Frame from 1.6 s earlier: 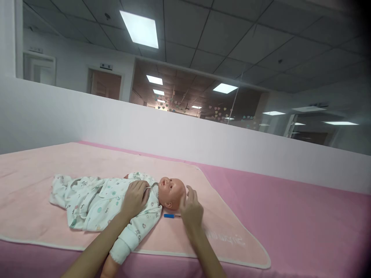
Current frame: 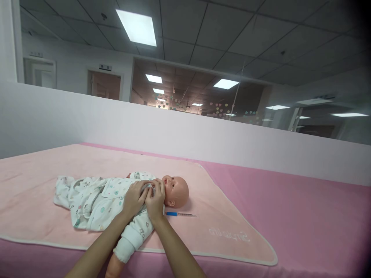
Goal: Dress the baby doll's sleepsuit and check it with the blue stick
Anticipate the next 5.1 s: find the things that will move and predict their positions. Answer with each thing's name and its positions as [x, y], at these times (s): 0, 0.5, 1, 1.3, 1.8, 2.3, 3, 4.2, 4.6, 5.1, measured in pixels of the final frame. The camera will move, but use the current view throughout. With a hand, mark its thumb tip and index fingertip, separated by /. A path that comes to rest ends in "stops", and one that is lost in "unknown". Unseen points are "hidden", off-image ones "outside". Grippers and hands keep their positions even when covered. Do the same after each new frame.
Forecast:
white patterned doll sleepsuit: [117, 204] [116, 204] [105, 204] [105, 203] [104, 204] [104, 205] [121, 202] [119, 205] stops
left hand: [148, 187]/[151, 184] [143, 188]/[146, 185] [133, 193]/[136, 192] [135, 190]/[136, 191] [135, 188]/[136, 188] [136, 190]/[137, 189] [120, 195]/[120, 197] [116, 195]/[120, 193] [119, 196]/[119, 194] [119, 194]/[120, 187]
right hand: [153, 188]/[148, 182] [156, 189]/[150, 182] [140, 191]/[139, 191] [142, 190]/[140, 190] [139, 191]/[138, 190] [141, 189]/[139, 192] stops

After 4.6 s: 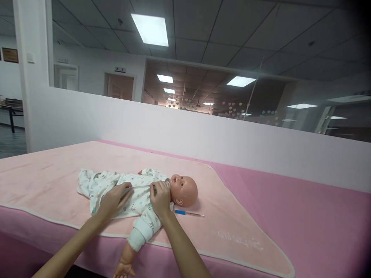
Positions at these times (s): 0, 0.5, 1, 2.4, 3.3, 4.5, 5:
white patterned doll sleepsuit: [132, 199] [133, 199] [133, 200] [138, 200] [139, 202] stops
left hand: [131, 191]/[131, 188] [132, 189]/[132, 183] [128, 188]/[131, 185] [152, 172]/[154, 176] [152, 173]/[156, 171] [152, 178]/[153, 174] [151, 178]/[152, 174]
right hand: [153, 184]/[151, 187] [152, 185]/[150, 188] [152, 186]/[150, 187] [170, 175]/[167, 177] [153, 177]/[156, 173] [185, 176]/[182, 177] [189, 175]/[185, 178]

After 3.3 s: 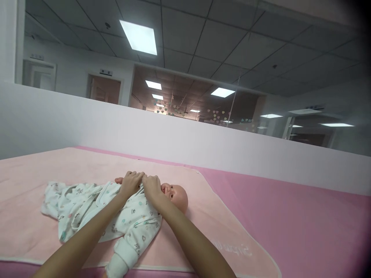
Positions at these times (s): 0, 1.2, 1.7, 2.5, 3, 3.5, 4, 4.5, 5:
right hand: [140, 186]/[143, 182] [173, 183]/[171, 185] [178, 183]/[174, 186] [185, 186]/[174, 188] unknown

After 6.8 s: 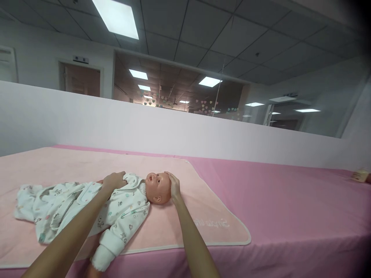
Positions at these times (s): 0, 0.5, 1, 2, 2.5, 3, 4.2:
white patterned doll sleepsuit: [114, 208] [113, 208] [114, 208] [114, 208] [113, 208] [112, 209] [102, 210]
left hand: [123, 181]/[125, 176] [123, 181]/[125, 176] [123, 180]/[125, 176] [123, 180]/[124, 175] [122, 181]/[125, 173] [113, 168]/[124, 169] [123, 172]/[126, 174]

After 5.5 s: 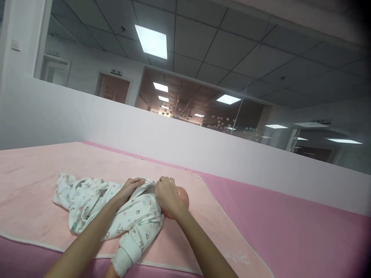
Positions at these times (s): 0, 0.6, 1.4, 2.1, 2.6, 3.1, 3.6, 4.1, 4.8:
blue-tipped thermometer stick: hidden [166, 186] [181, 230] stops
white patterned doll sleepsuit: [124, 213] [128, 212] [126, 211] [123, 214] [124, 213] [123, 215] [123, 214] [122, 215] [117, 218]
left hand: [147, 180]/[148, 182] [152, 194]/[154, 192] [150, 187]/[150, 187] [150, 190]/[151, 189] [150, 190]/[153, 191] [150, 192]/[152, 193] [150, 196]/[150, 192] [149, 189]/[149, 190] [141, 201]/[140, 198]
right hand: [157, 187]/[157, 190] [186, 187]/[179, 193] [198, 224]/[196, 230] [154, 198]/[149, 197] [153, 196]/[149, 191] [153, 196]/[150, 191] [154, 195]/[149, 192] [153, 196]/[149, 191] [142, 199]/[139, 194]

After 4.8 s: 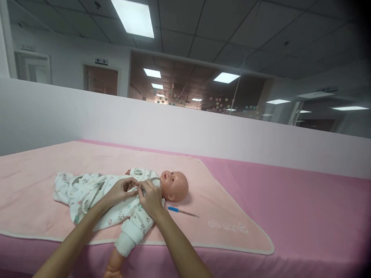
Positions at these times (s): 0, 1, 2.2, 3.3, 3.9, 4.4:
left hand: [139, 190]/[139, 187] [138, 189]/[137, 186] [126, 185]/[128, 187] [118, 197]/[124, 185] [117, 199]/[126, 185] [119, 191]/[123, 184]
right hand: [140, 188]/[136, 183] [140, 187]/[137, 186] [128, 192]/[126, 188] [125, 191]/[125, 190] stops

